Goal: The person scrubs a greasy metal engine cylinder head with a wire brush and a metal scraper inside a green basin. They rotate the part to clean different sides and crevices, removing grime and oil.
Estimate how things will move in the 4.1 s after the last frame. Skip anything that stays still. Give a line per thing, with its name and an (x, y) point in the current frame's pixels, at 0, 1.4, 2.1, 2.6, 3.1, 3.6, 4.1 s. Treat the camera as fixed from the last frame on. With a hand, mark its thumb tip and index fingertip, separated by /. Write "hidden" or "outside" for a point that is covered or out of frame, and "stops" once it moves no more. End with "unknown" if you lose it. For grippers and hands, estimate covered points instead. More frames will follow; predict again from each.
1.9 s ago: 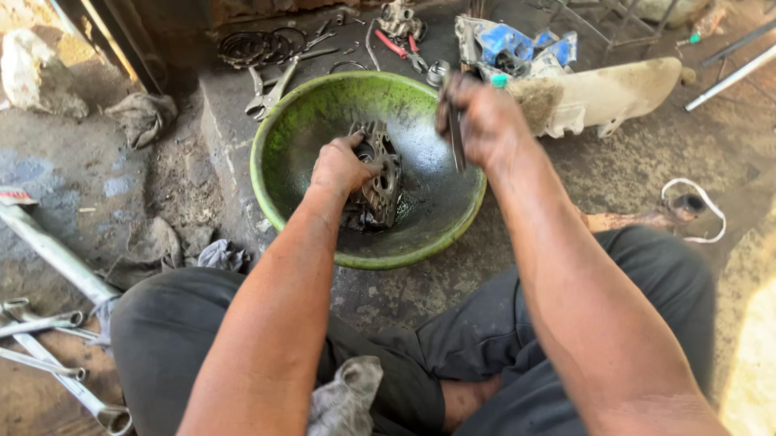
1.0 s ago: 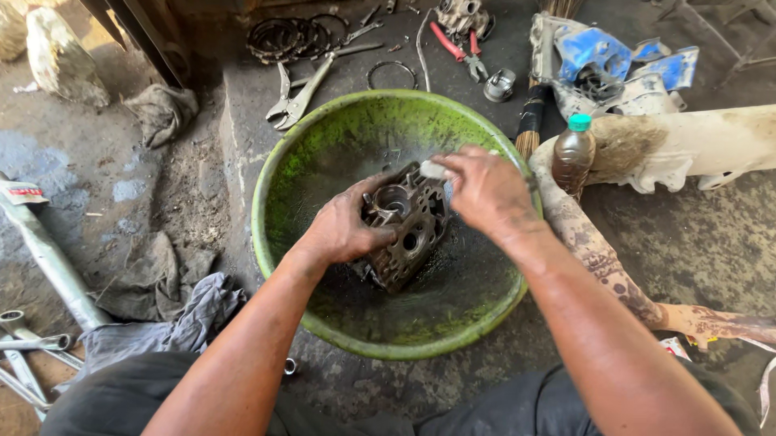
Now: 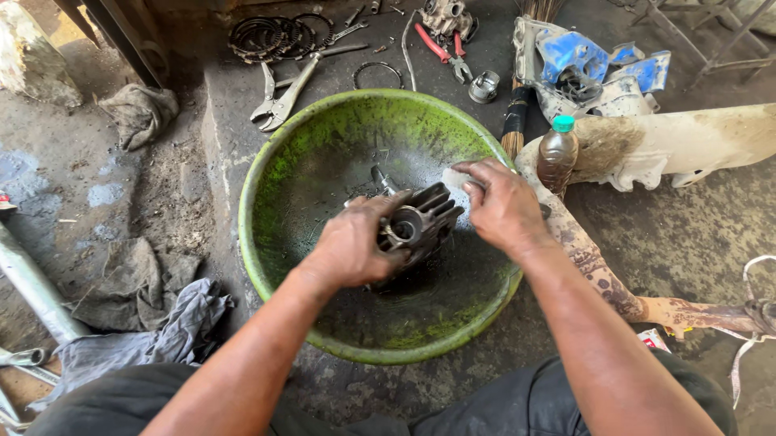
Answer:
flat metal scraper blade: (462, 182) (487, 188) (467, 199) (529, 207) (455, 197) (459, 191) (476, 186)
left hand: (402, 254)/(399, 189) (398, 259)/(408, 187) (399, 258)/(406, 188) (399, 253)/(405, 188) (398, 257)/(405, 189) (398, 258)/(412, 185) (393, 255)/(402, 171)
right hand: (471, 187)/(457, 172) (470, 199)/(465, 192) (425, 203)/(429, 197) (499, 178)/(493, 161) (475, 198)/(466, 192) (453, 206)/(438, 195) (461, 195)/(456, 189)

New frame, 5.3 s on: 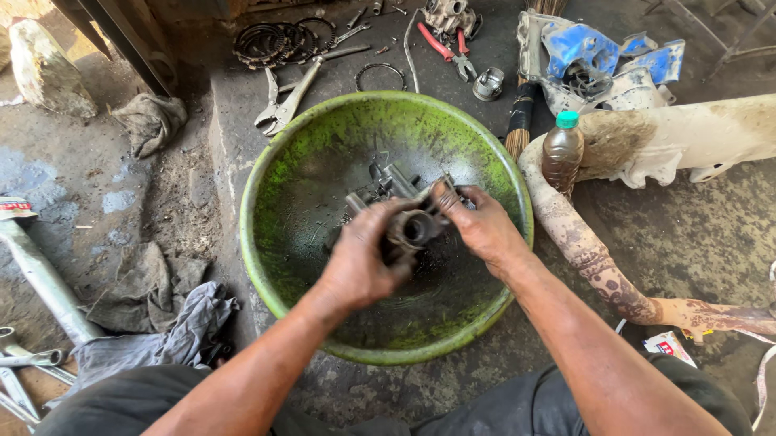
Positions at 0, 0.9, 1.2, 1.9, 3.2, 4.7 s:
greasy engine cylinder head: (407, 223) (410, 221) (412, 223) (413, 219) (411, 212) (392, 230)
flat metal scraper blade: (446, 194) (464, 173) (440, 163) (444, 194) (545, 169) (496, 156)
left hand: (408, 262)/(410, 204) (406, 260)/(395, 183) (419, 259)/(408, 187) (414, 259)/(405, 187) (420, 246)/(398, 192) (428, 235)/(410, 195)
right hand: (434, 200)/(455, 192) (452, 178)/(458, 171) (436, 172)/(427, 164) (448, 197)/(439, 190) (499, 175)/(485, 172) (493, 163)/(501, 141)

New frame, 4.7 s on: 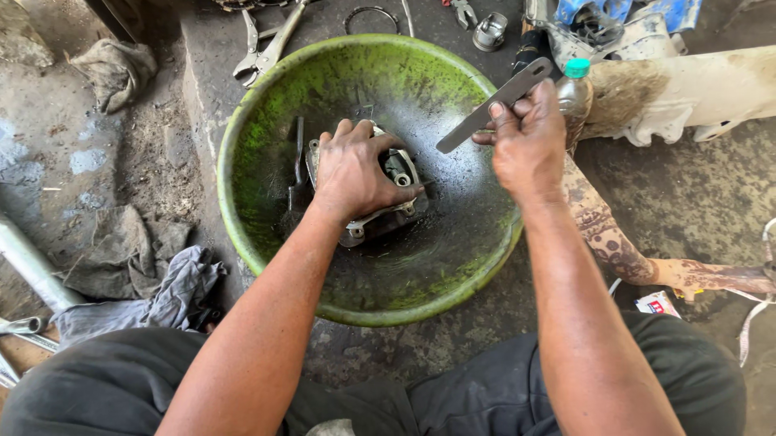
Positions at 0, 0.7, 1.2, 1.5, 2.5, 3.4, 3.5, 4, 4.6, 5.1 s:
greasy engine cylinder head: (381, 188) (380, 187) (383, 187) (384, 183) (363, 194) (388, 179) (388, 178) (392, 179) (373, 198) (373, 198)
flat metal scraper blade: (493, 105) (442, 156) (456, 146) (440, 152) (443, 141) hidden hidden hidden hidden hidden
silver offset ring spanner: (16, 326) (16, 326) (16, 326) (16, 326) (16, 326) (16, 326) (16, 326) (16, 326) (53, 195) (593, 196)
large silver ring spanner: outside outside outside outside outside (44, 382) (41, 379) (18, 420) outside hidden
left hand: (419, 194)/(400, 150) (410, 190)/(397, 150) (417, 190)/(401, 150) (418, 189)/(404, 153) (385, 204)/(379, 155) (71, 367)/(60, 379) (77, 362)/(55, 371) (34, 342)/(24, 299) (66, 247)/(48, 151) (390, 221)/(370, 115)
right hand: (490, 113)/(500, 88) (450, 153)/(455, 141) (456, 157)/(460, 140) (450, 156)/(454, 145) (458, 165)/(464, 142) (436, 209)/(424, 161) (433, 209)/(422, 161) (442, 209)/(428, 166) (394, 211)/(389, 118) (527, 178)/(512, 192)

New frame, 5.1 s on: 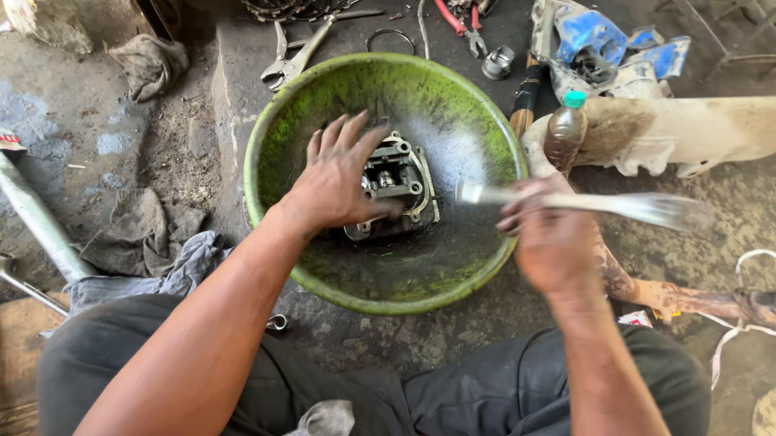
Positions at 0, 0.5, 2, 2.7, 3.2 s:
silver offset ring spanner: (576, 202) (549, 229) (538, 220) (477, 215) (539, 216)
left hand: (399, 212)/(391, 118) (392, 209)/(367, 142) (386, 211)/(367, 145) (378, 213)/(371, 141) (376, 216)/(369, 147)
right hand: (521, 180)/(508, 193) (497, 190)/(489, 198) (486, 194)/(478, 188) (459, 205)/(453, 199) (475, 200)/(467, 205)

